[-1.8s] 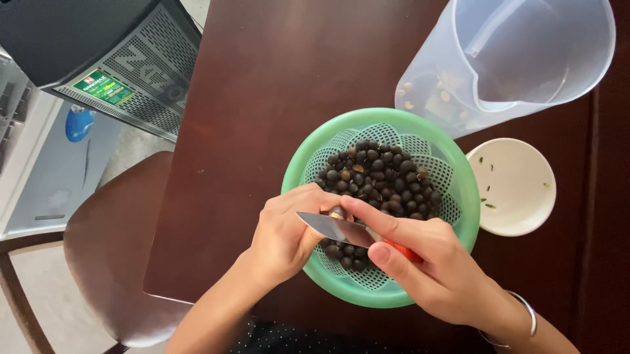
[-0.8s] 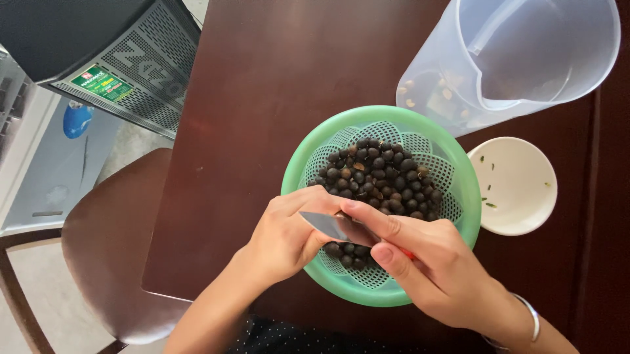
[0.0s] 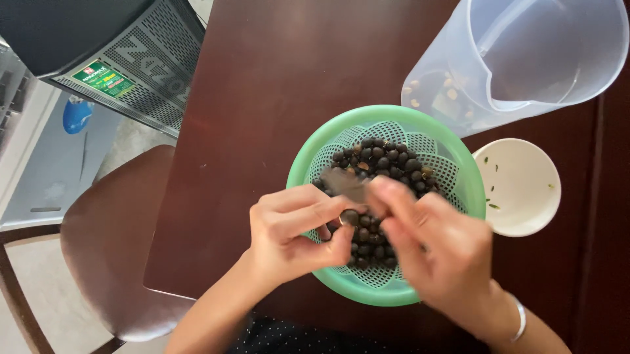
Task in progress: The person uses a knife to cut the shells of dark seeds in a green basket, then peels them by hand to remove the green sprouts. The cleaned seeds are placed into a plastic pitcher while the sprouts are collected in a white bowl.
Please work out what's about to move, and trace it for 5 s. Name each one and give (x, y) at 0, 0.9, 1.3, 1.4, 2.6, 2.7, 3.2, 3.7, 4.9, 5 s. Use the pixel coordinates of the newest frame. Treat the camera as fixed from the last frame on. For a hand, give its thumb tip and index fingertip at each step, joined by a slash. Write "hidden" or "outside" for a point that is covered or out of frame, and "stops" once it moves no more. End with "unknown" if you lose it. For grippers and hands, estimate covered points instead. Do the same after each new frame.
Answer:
paring knife with orange handle: (362, 194) (368, 222) (366, 221) (364, 219) (368, 218) (378, 212) (372, 228) (370, 232) (371, 225) (371, 224)
lotus seed: (349, 217) (354, 199) (351, 201) (351, 199) (354, 207) (359, 210) (359, 203) (356, 211) (356, 198) (355, 198)
left hand: (342, 222)/(348, 200) (345, 213)/(353, 181) (347, 214)/(347, 182) (348, 215)/(348, 183) (356, 207)/(347, 194) (359, 207)/(352, 191) (346, 207)/(351, 190) (357, 225)/(350, 215) (346, 214)/(356, 189) (348, 213)/(356, 205)
right hand: (389, 214)/(387, 178) (382, 232)/(367, 187) (379, 232)/(365, 187) (377, 232)/(365, 188) (387, 237)/(375, 192) (397, 232)/(378, 189) (382, 240)/(373, 187) (385, 247)/(373, 202) (379, 239)/(372, 187) (379, 238)/(372, 188)

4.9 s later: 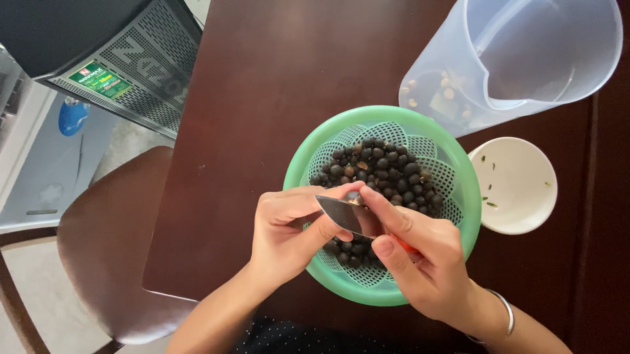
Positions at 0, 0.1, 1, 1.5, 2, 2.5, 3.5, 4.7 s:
left hand: (345, 215)/(354, 190) (347, 214)/(355, 205) (347, 218)/(356, 191) (348, 228)/(352, 195) (348, 229)/(352, 197) (350, 220)/(353, 192) (349, 220)/(351, 207) (339, 221)/(346, 186)
right hand: (378, 239)/(371, 188) (378, 239)/(371, 189) (385, 234)/(374, 184) (372, 240)/(365, 198) (378, 238)/(371, 197) (400, 233)/(374, 202) (383, 230)/(370, 190) (371, 245)/(365, 196)

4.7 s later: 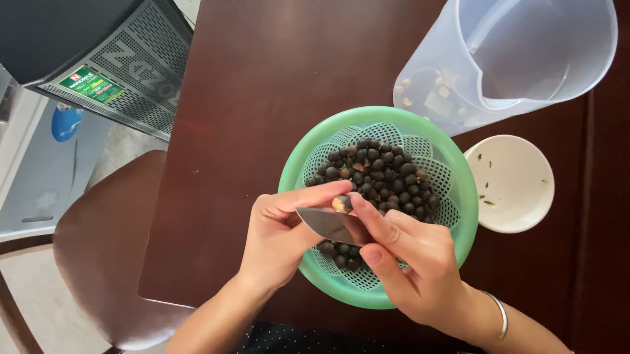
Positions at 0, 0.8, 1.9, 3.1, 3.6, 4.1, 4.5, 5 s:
paring knife with orange handle: (356, 231) (359, 231) (355, 212) (359, 213) (365, 210) (352, 216) (357, 208) (358, 206)
lotus seed: (343, 205) (345, 211) (299, 183) (302, 190) (305, 191) (293, 196) (296, 188) (302, 183)
left hand: (334, 221)/(340, 186) (335, 215)/(341, 199) (301, 196)/(298, 171) (307, 198)/(296, 185) (311, 200)/(299, 175) (301, 206)/(303, 182) (310, 194)/(301, 174) (312, 190)/(307, 170)
right hand: (366, 244)/(358, 196) (371, 238)/(365, 200) (372, 229)/(361, 191) (378, 232)/(364, 192) (377, 223)/(367, 188) (367, 231)/(354, 197) (374, 223)/(363, 190) (374, 224)/(365, 189)

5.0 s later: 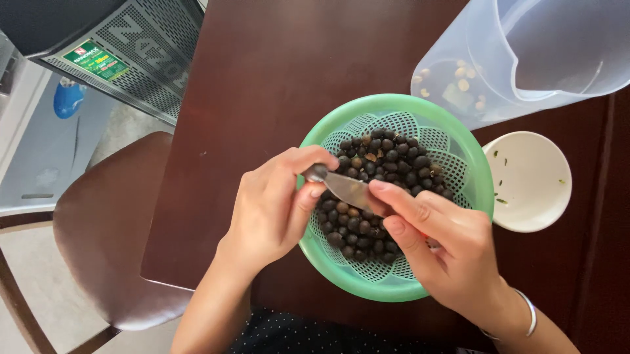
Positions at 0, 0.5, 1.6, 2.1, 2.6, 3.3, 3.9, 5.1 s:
paring knife with orange handle: (372, 201) (374, 203) (374, 210) (375, 210) (386, 213) (373, 210) (366, 206) (372, 202)
lotus seed: (316, 173) (316, 178) (315, 186) (314, 188) (318, 191) (319, 184) (312, 174) (319, 180)
left hand: (326, 181)/(322, 161) (309, 190)/(313, 156) (308, 196)/(314, 162) (304, 193)/(323, 171) (324, 201)/(317, 174) (327, 194)/(316, 166) (316, 182)/(321, 161) (324, 193)/(325, 161)
right hand: (388, 219)/(380, 183) (389, 222)/(379, 185) (389, 226)/(384, 192) (392, 223)/(385, 191) (401, 227)/(394, 193) (387, 227)/(381, 188) (380, 222)/(372, 187) (388, 217)/(384, 183)

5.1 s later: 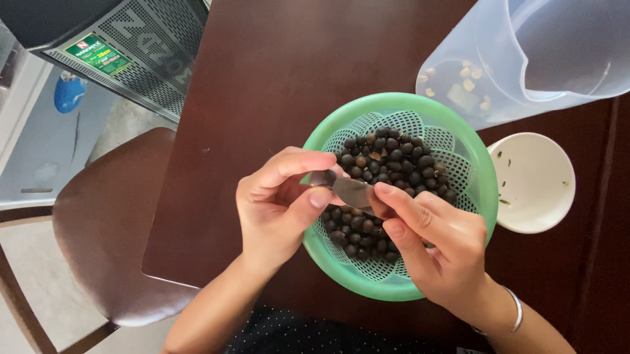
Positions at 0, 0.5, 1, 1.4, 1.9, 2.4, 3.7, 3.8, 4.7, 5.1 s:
paring knife with orange handle: (375, 202) (374, 204) (379, 202) (382, 198) (430, 171) (438, 194) (460, 193) (460, 188) (377, 225) (375, 228)
lotus seed: (322, 179) (317, 180) (323, 176) (327, 170) (350, 201) (374, 224) (378, 214) (378, 213) (361, 201) (361, 205)
left hand: (327, 192)/(329, 159) (323, 186)/(320, 167) (331, 183)/(326, 160) (332, 176)/(331, 159) (338, 208)/(350, 220) (374, 235)/(369, 227) (383, 229)/(387, 201) (381, 228)/(392, 198) (352, 217)/(308, 175) (355, 223)/(308, 177)
right hand: (390, 216)/(387, 182) (387, 217)/(386, 185) (391, 218)/(390, 183) (393, 212)/(389, 179) (449, 187)/(449, 150) (399, 248)/(423, 150) (411, 210)/(436, 159) (411, 210)/(436, 156) (392, 234)/(376, 185) (388, 240)/(373, 189)

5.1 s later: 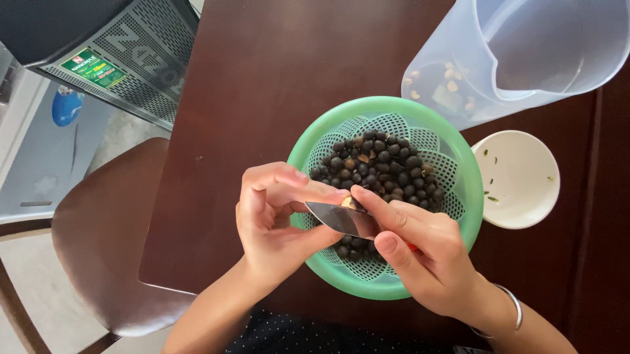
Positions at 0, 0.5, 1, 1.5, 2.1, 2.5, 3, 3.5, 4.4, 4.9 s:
paring knife with orange handle: (366, 226) (361, 225) (364, 213) (383, 203) (364, 234) (364, 229) (366, 223) (381, 198) (388, 222) (386, 233)
lotus seed: (351, 204) (347, 203) (348, 203) (347, 199) (347, 198) (347, 205) (340, 221) (328, 184) (357, 212) (359, 214)
left hand: (347, 222)/(299, 178) (347, 223)/(298, 195) (352, 218)/(304, 204) (344, 211)/(295, 190) (340, 212)/(342, 187) (343, 226)/(339, 193) (347, 231)/(333, 221) (317, 186)/(330, 164) (356, 229)/(355, 199) (359, 225)/(353, 189)
right hand: (379, 237)/(364, 188) (379, 233)/(365, 193) (386, 225)/(369, 192) (411, 223)/(397, 178) (377, 240)/(365, 183) (379, 239)/(368, 192) (391, 238)/(375, 200) (403, 218)/(389, 176) (405, 243)/(399, 194) (412, 246)/(394, 280)

